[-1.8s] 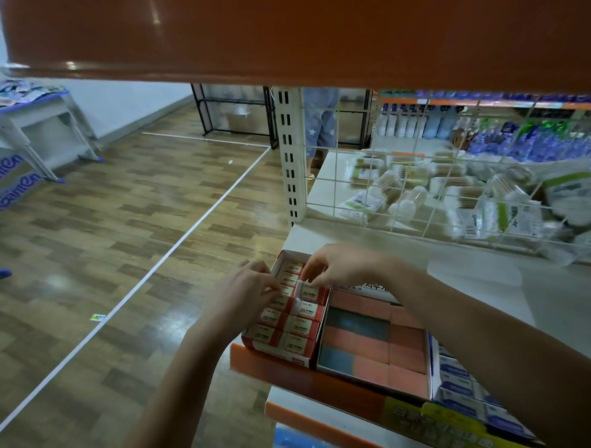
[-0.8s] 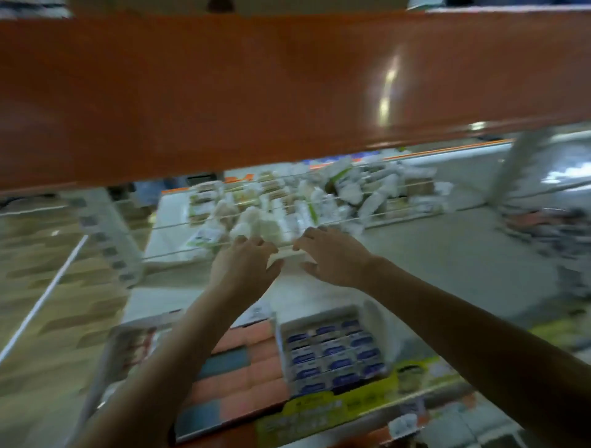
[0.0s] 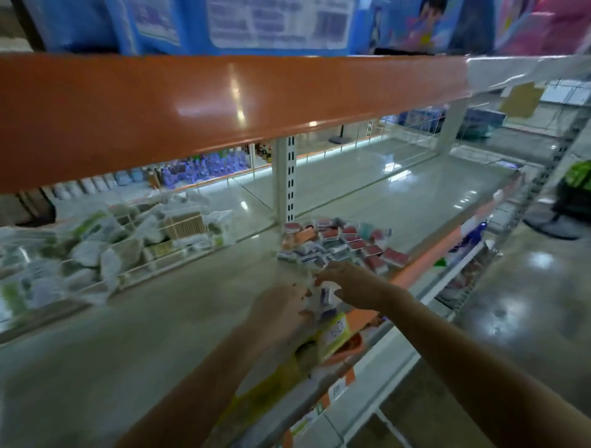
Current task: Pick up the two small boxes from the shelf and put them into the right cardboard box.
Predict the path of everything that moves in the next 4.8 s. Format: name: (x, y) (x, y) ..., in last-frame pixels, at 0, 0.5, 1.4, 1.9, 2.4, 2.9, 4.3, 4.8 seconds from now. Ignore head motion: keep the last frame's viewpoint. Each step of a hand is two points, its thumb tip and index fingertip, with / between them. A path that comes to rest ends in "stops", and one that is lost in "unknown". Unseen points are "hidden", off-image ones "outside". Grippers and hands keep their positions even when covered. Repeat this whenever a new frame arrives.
small blue-and-white eraser box: hidden (317, 309) (144, 388) outside outside outside hidden hidden
small blue-and-white eraser box: hidden (323, 289) (186, 351) outside outside outside hidden hidden
left hand: (315, 308)/(307, 293) (314, 310)/(313, 300) (136, 403)/(138, 385) outside outside outside (285, 284)/(289, 272) (287, 258)/(288, 247)
right hand: (341, 285)/(316, 282) (328, 289)/(321, 284) (187, 351)/(173, 347) outside outside outside (304, 293)/(300, 274) (317, 272)/(316, 269)

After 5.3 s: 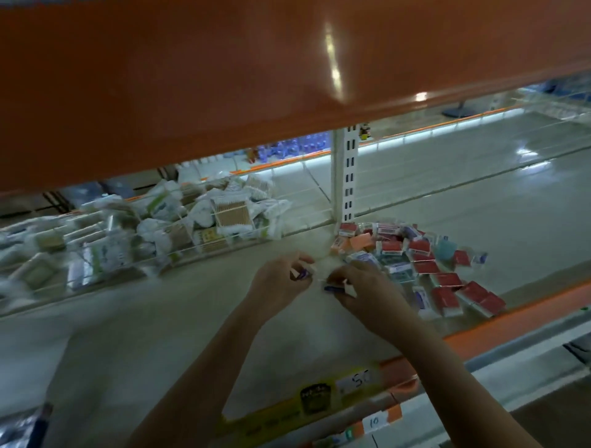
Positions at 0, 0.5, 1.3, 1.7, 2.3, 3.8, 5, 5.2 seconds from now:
small blue-and-white eraser box: (303, 273) (118, 352) outside outside outside hidden hidden hidden
small blue-and-white eraser box: (335, 288) (159, 335) (8, 427) (6, 432) outside hidden hidden hidden
left hand: (312, 277)/(313, 264) (123, 344)/(121, 335) outside outside outside (6, 412)/(35, 396) (344, 272)/(342, 258) (344, 276)/(339, 252)
right hand: (330, 285)/(326, 274) (154, 334)/(142, 322) (4, 418)/(6, 410) (12, 408)/(13, 409) (5, 406)/(4, 405) (37, 392)/(47, 384) (376, 282)/(387, 279) (380, 281)/(388, 272)

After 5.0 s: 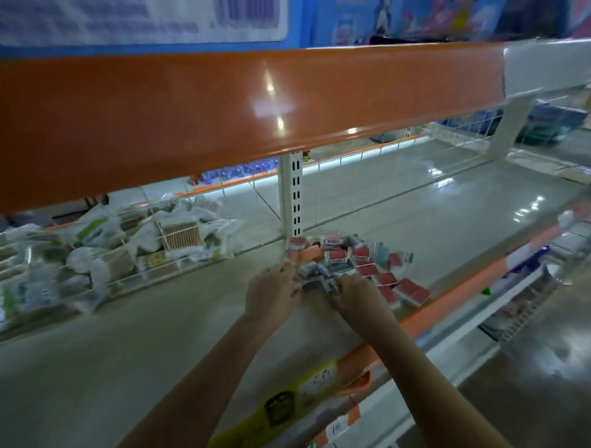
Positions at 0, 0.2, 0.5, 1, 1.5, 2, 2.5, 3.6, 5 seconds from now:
small blue-and-white eraser box: (311, 285) (309, 284) (299, 277) (197, 308) outside outside outside outside hidden
small blue-and-white eraser box: hidden (335, 289) (335, 283) (242, 301) outside outside outside outside hidden
left hand: (299, 282)/(295, 270) (299, 287)/(293, 264) (293, 277)/(288, 270) (185, 314)/(186, 301) outside outside outside outside (177, 356)/(184, 333)
right hand: (328, 288)/(337, 285) (331, 288)/(338, 278) (337, 283)/(335, 282) (248, 305)/(246, 296) outside outside outside outside (199, 352)/(209, 334)

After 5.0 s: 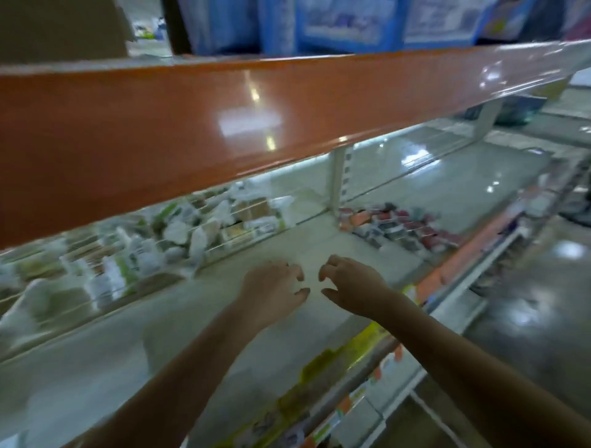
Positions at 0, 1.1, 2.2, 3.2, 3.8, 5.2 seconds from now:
small blue-and-white eraser box: hidden (375, 248) (160, 400) (100, 434) (102, 432) hidden
small blue-and-white eraser box: hidden (409, 250) (210, 365) (144, 407) (142, 410) hidden
left hand: (312, 284)/(305, 272) (373, 246)/(370, 238) (156, 422)/(146, 406) (104, 421)/(97, 412) (121, 426)/(114, 410) (348, 230)/(344, 222)
right hand: (318, 285)/(317, 274) (410, 244)/(405, 241) (214, 366)/(200, 357) (140, 400)/(126, 386) (144, 404)/(135, 388) (367, 224)/(360, 216)

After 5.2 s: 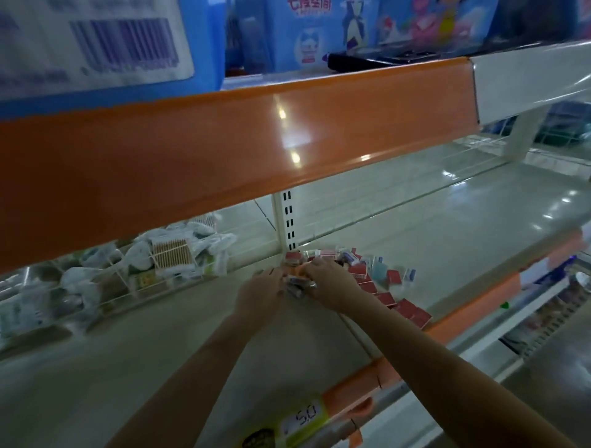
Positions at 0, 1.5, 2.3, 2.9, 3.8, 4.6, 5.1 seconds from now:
small blue-and-white eraser box: (293, 289) (61, 447) outside outside outside outside hidden
small blue-and-white eraser box: (301, 281) (109, 402) outside outside hidden hidden hidden
left hand: (282, 287)/(282, 274) outside/(45, 447) outside outside outside outside (136, 402)/(151, 378)
right hand: (301, 283)/(300, 269) (105, 414)/(101, 392) outside outside outside outside (152, 394)/(159, 352)

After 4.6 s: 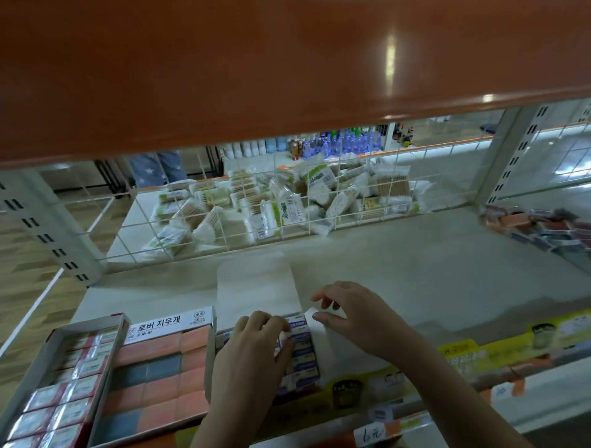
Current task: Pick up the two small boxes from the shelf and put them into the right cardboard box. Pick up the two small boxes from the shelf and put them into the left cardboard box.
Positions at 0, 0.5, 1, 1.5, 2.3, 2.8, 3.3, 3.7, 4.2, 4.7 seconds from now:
small blue-and-white eraser box: hidden hidden hidden (523, 236) (493, 227) (404, 250) (289, 302) (233, 336) (231, 344) (237, 347)
small blue-and-white eraser box: hidden hidden hidden (548, 243) (525, 224) (434, 242) (320, 286) (263, 331) (265, 340) (266, 339)
left hand: (298, 330)/(295, 313) (457, 275)/(451, 265) (532, 243)/(537, 231) (522, 230)/(524, 223) (490, 226)/(486, 219) (398, 256)/(398, 244) (284, 309)/(283, 295) (231, 337)/(231, 323) (225, 344)/(226, 325) (239, 338)/(235, 324)
right hand: (310, 309)/(306, 292) (451, 276)/(445, 250) (580, 255)/(565, 237) (569, 246)/(551, 233) (525, 225)/(523, 219) (428, 247)/(431, 240) (319, 291)/(312, 283) (265, 333)/(258, 327) (259, 338)/(256, 328) (259, 338)/(255, 327)

